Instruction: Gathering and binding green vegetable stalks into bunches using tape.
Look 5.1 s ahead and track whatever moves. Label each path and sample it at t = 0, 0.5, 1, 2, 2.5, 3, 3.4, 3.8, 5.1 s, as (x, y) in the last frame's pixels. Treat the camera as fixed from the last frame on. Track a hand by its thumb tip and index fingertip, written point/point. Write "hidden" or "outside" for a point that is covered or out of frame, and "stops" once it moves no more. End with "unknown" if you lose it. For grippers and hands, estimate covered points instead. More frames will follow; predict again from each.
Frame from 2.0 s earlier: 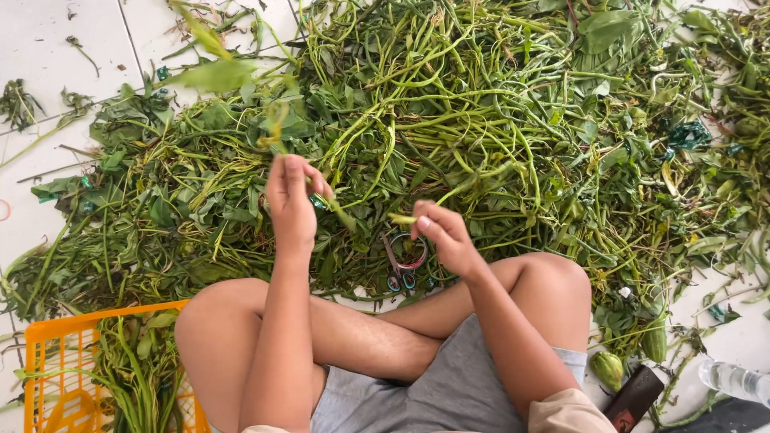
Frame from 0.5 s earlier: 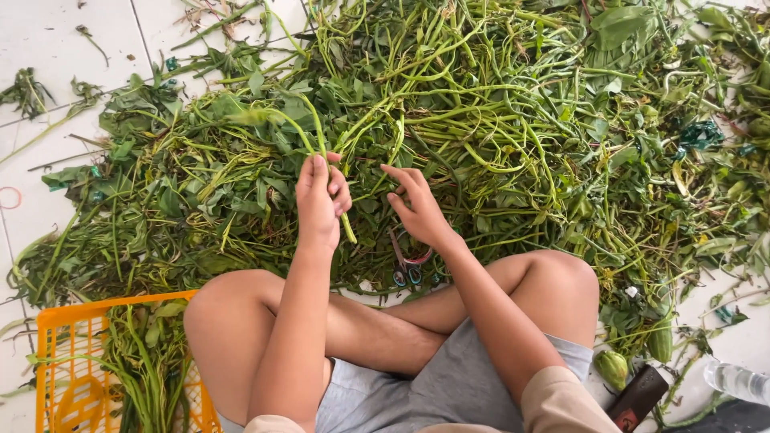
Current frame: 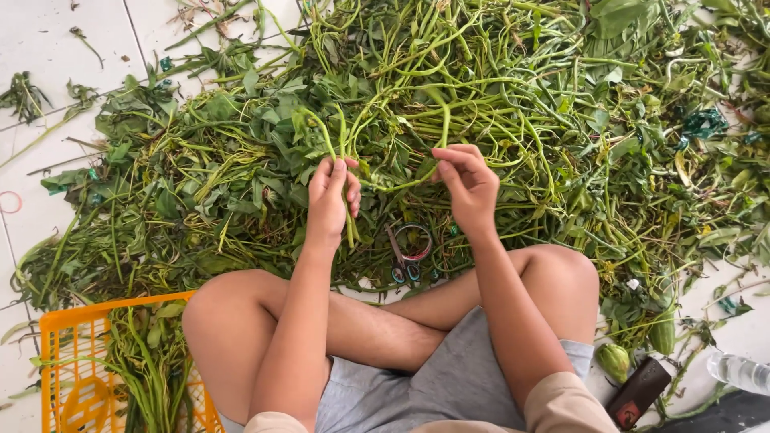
bunch of green stalks: (338, 162) (348, 166) (389, 181) (333, 159) (381, 169) (392, 169) (352, 162) (401, 159) (365, 146)
long green stalk: (433, 166) (555, 140) (377, 194) hidden hidden hidden hidden hidden hidden
left hand: (340, 160)/(356, 166) (353, 166)/(365, 176) (365, 165)/(394, 199) (344, 162)/(356, 177) (405, 179)/(401, 193) (411, 192)/(407, 196) (362, 169)/(368, 177) (428, 202)/(423, 175) (385, 188)/(381, 166)
right hand: (444, 162)/(435, 151) (516, 162)/(585, 129) (429, 185)/(413, 182) (413, 202)/(427, 202) (412, 199)/(426, 209) (411, 206)/(417, 215) (431, 184)/(434, 201) (425, 190)/(426, 206) (461, 221)/(478, 224)

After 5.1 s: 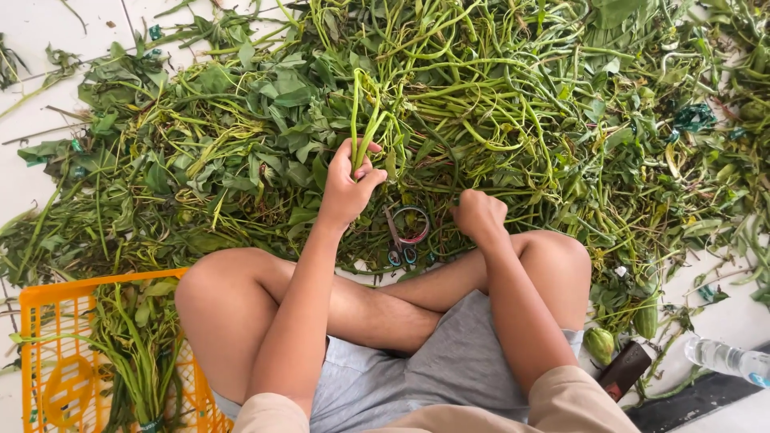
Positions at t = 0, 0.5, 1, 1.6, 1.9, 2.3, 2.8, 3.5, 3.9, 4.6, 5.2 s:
bunch of green stalks: (363, 130) (370, 133) (373, 138) (387, 143) (388, 144) (369, 140) (390, 145) (385, 145) (381, 142) (388, 146) (388, 146)
green tape scrap: hidden (456, 210) (447, 197) (432, 179) (410, 176) (406, 169) (414, 165) (411, 165) (408, 168) (412, 169) (439, 168)
left hand: (383, 175)/(380, 151) (390, 171)/(385, 156) (393, 173)/(388, 160) (408, 173)/(402, 170) (403, 170)/(401, 175) (394, 164)/(393, 167) (407, 175)/(404, 175) (404, 172)/(402, 167) (401, 170)/(399, 167) (404, 180)/(404, 174) (404, 174)/(408, 170)
right hand: (454, 211)/(471, 215) (467, 195)/(469, 202) (458, 211)/(472, 213) (438, 177)/(438, 192) (416, 175)/(405, 186) (420, 170)/(404, 159) (418, 178)/(419, 146) (411, 176)/(417, 172) (406, 183)/(413, 170) (411, 176)/(419, 169) (439, 172)/(439, 141)

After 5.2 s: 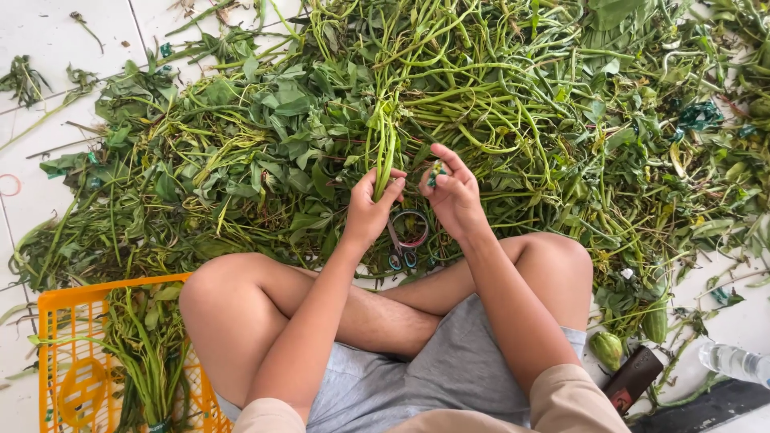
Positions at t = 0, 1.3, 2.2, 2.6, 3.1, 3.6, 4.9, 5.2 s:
bunch of green stalks: (385, 154) (329, 125) (286, 138) (284, 139) (321, 142) (440, 213) (266, 129) (318, 137)
long green stalk: hidden hidden (365, 141) (365, 141) (370, 198) (488, 206) hidden hidden
leafy green stalks: hidden hidden hidden hidden hidden hidden (399, 131) (443, 131)
left hand: (402, 180)/(405, 177) (333, 146)/(344, 124) (287, 158)/(309, 126) (286, 159)/(303, 125) (344, 166)/(348, 133) (453, 234)/(442, 233) (268, 144)/(279, 124) (324, 145)/(335, 145)
right hand: (436, 178)/(435, 148) (403, 185)/(396, 185) (370, 198)/(367, 163) (368, 195)/(363, 182) (396, 265)/(406, 267) (573, 216)/(561, 215) (408, 168)/(388, 141) (450, 160)/(438, 150)

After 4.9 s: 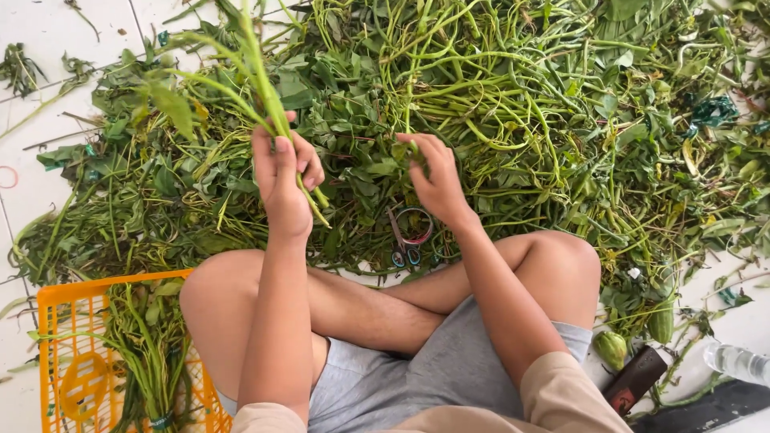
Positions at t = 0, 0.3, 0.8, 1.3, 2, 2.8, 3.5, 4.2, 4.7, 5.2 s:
bunch of green stalks: (277, 123) (328, 131) (376, 147) (441, 192) (339, 140) (298, 139) (415, 162) (338, 139) (279, 130) (354, 139)
leafy green stalks: (409, 126) (454, 127) (532, 216) (502, 130) (373, 191) (515, 122) (479, 133) (449, 145) (434, 156) (487, 156)
left hand: (278, 137)/(289, 117) (334, 139)/(344, 139) (416, 193)/(389, 171) (452, 218)/(448, 216) (346, 139)/(358, 140) (301, 128)/(319, 136) (439, 200)/(431, 197) (358, 145)/(364, 154) (300, 125)/(308, 126) (385, 158)/(384, 157)
right hand: (417, 164)/(398, 136) (461, 156)/(449, 146) (600, 250)/(598, 237) (525, 132)/(520, 109) (391, 212)/(387, 203) (514, 129)/(503, 120) (487, 146)/(472, 115) (455, 151)/(442, 140) (438, 175)/(427, 177) (509, 136)/(498, 127)

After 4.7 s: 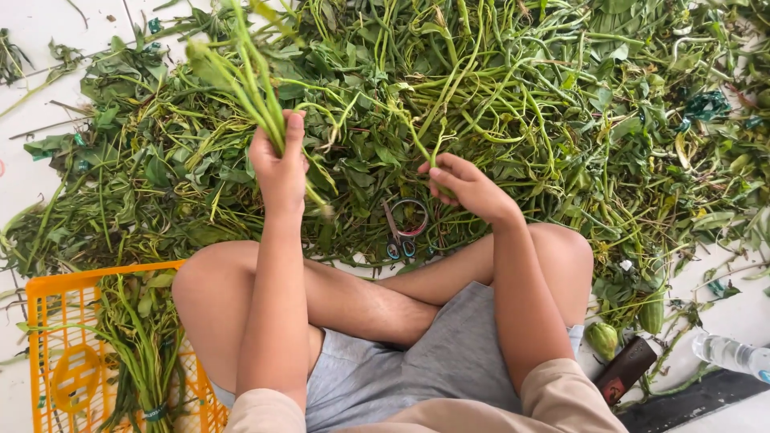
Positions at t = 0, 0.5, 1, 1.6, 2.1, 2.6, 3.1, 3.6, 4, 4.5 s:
bunch of green stalks: (272, 123) (349, 132) (393, 144) (387, 153) (373, 146) (392, 151) (327, 124) (255, 123) (269, 121) (357, 146)
leafy green stalks: (431, 150) (484, 150) (480, 128) (412, 160) (410, 161) hidden hidden hidden hidden hidden
left hand: (293, 117)/(302, 119) (381, 152)/(380, 150) (411, 163)/(414, 171) (403, 165)/(398, 176) (384, 151)/(392, 151) (402, 169)/(402, 177) (338, 123)/(349, 130) (260, 117)/(275, 126) (273, 111)/(289, 124) (371, 140)/(381, 146)
right hand: (435, 170)/(424, 171) (506, 130)/(495, 121) (479, 132)/(466, 123) (408, 169)/(397, 168) (404, 175)/(398, 176) (419, 176)/(408, 159) (393, 178)/(384, 138) (341, 151)/(331, 137) (369, 124)/(359, 119) (470, 107)/(468, 91)

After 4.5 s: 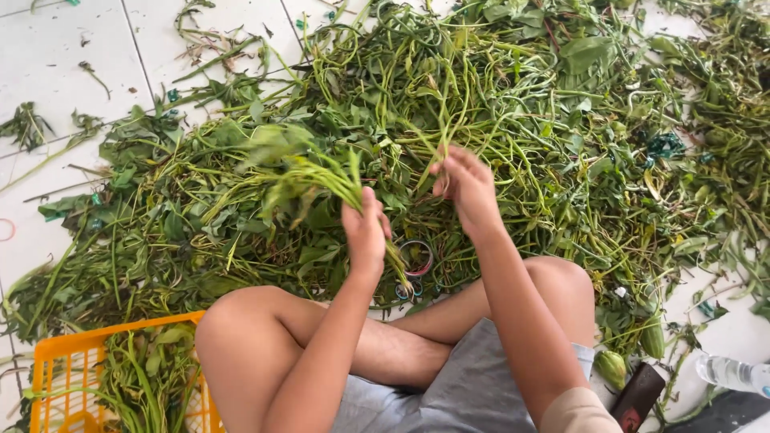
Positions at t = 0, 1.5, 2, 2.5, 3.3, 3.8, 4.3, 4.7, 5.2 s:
bunch of green stalks: (351, 195) (375, 167) (378, 193) (360, 188) (363, 191) (362, 192) (362, 193) (362, 192) (349, 186)
long green stalk: hidden (450, 141) (450, 141) (450, 141) (433, 149) (432, 142) (434, 144) (389, 176) hidden
left hand: (363, 189)/(372, 194) (387, 174)/(393, 168) (396, 200)/(399, 210) (375, 191)/(382, 187) (378, 195)/(384, 192) (377, 196)/(382, 195) (379, 194)/(382, 194) (378, 194)/(378, 198) (360, 180)/(364, 186)
right hand: (446, 159)/(443, 145) (449, 201)/(449, 182) (453, 191)/(453, 184) (421, 192)/(419, 170) (420, 191)/(419, 189) (398, 196)/(398, 185) (424, 194)/(436, 171) (391, 261)/(380, 230) (390, 240)/(387, 242)

